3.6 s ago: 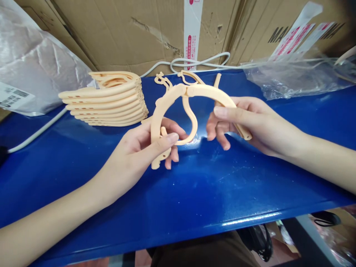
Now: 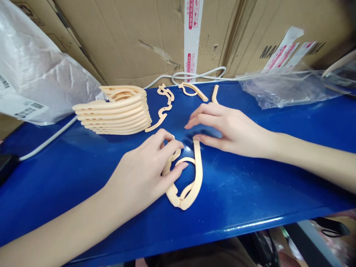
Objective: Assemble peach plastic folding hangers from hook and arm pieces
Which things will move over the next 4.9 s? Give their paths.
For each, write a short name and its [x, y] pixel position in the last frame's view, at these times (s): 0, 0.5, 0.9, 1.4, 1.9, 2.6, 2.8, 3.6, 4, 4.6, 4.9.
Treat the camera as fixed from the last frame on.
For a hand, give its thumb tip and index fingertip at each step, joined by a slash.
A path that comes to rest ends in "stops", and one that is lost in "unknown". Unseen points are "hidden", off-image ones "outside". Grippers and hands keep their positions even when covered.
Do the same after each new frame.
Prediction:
peach folding hanger body with hook: [186, 177] [187, 175] [187, 174] [191, 174] [191, 174] [179, 151] [179, 152] [168, 144] stops
thin notched peach hanger arm piece: [161, 117] [161, 117] [161, 117] [160, 121] [163, 123] [204, 135] [209, 136] [198, 132] [204, 130] [197, 130] [200, 133]
left hand: [182, 161]/[182, 151] [184, 161]/[197, 165] [183, 162]/[196, 166] [185, 167]/[191, 173] [184, 166]/[192, 172] [174, 145]/[182, 149] [197, 172]/[201, 156] [192, 149]/[187, 149] [193, 151]/[185, 150] [196, 154]/[185, 154] [195, 152]/[188, 150]
right hand: [196, 137]/[187, 130] [178, 123]/[167, 127] [173, 128]/[163, 124] [169, 128]/[163, 121] [168, 127]/[164, 123] [216, 137]/[206, 134] [210, 143]/[200, 131] [200, 133]/[200, 132] [204, 133]/[205, 134] [205, 133]/[204, 135] [202, 136]/[197, 131]

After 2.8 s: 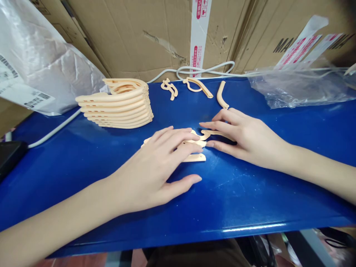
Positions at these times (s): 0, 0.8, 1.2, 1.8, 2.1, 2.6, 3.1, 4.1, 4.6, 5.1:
peach folding hanger body with hook: [178, 148] [168, 140] [168, 140] [169, 140] [170, 141] [168, 138] stops
thin notched peach hanger arm piece: [210, 133] [199, 129] [205, 128] [197, 127] [200, 130] [204, 125] [204, 127] [202, 137] stops
left hand: [195, 171]/[201, 154] [192, 147]/[186, 147] [193, 149]/[185, 147] [195, 152]/[184, 152] [194, 150]/[187, 147] [191, 146]/[183, 149] [191, 145]/[188, 143] [193, 148]/[186, 147] [193, 148]/[187, 146] [192, 148]/[190, 146]
right hand: [211, 141]/[201, 128] [201, 131]/[202, 129] [205, 131]/[207, 132] [206, 131]/[205, 133] [202, 134]/[198, 128] [207, 131]/[198, 129] [200, 136]/[201, 131] [201, 143]/[201, 144] [197, 149]/[201, 144] [198, 147]/[201, 144]

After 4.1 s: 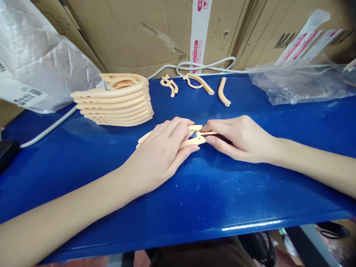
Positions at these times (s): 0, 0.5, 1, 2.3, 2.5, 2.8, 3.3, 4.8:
right hand: [206, 139]/[205, 141] [202, 146]/[204, 141] [203, 144]/[205, 141] [203, 147]/[208, 142] stops

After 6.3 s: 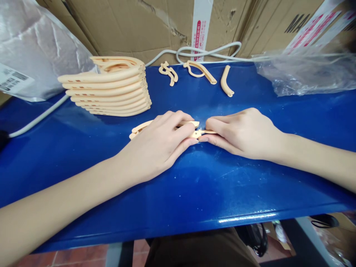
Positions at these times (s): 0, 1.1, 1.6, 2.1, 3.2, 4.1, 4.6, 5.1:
right hand: [201, 137]/[211, 135] [199, 138]/[209, 136] [198, 137]/[207, 136] [201, 139]/[206, 135] [201, 140]/[207, 135] [200, 139]/[204, 133] [200, 139]/[206, 136] [201, 144]/[212, 142]

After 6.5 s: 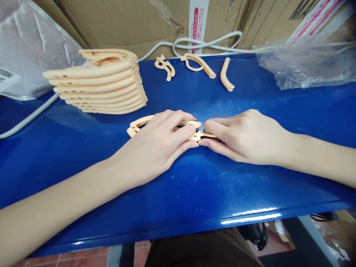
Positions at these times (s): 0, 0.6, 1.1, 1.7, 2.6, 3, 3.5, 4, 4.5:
right hand: [200, 140]/[208, 137] [199, 141]/[205, 136] [202, 143]/[207, 137] [202, 144]/[211, 141] [200, 144]/[203, 136] [200, 144]/[202, 136] [201, 143]/[205, 136] [202, 144]/[216, 144] [201, 143]/[217, 143]

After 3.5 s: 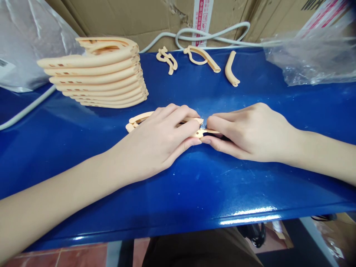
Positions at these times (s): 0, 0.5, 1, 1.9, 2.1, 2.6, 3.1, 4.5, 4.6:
right hand: [204, 139]/[208, 133] [205, 140]/[219, 141] stops

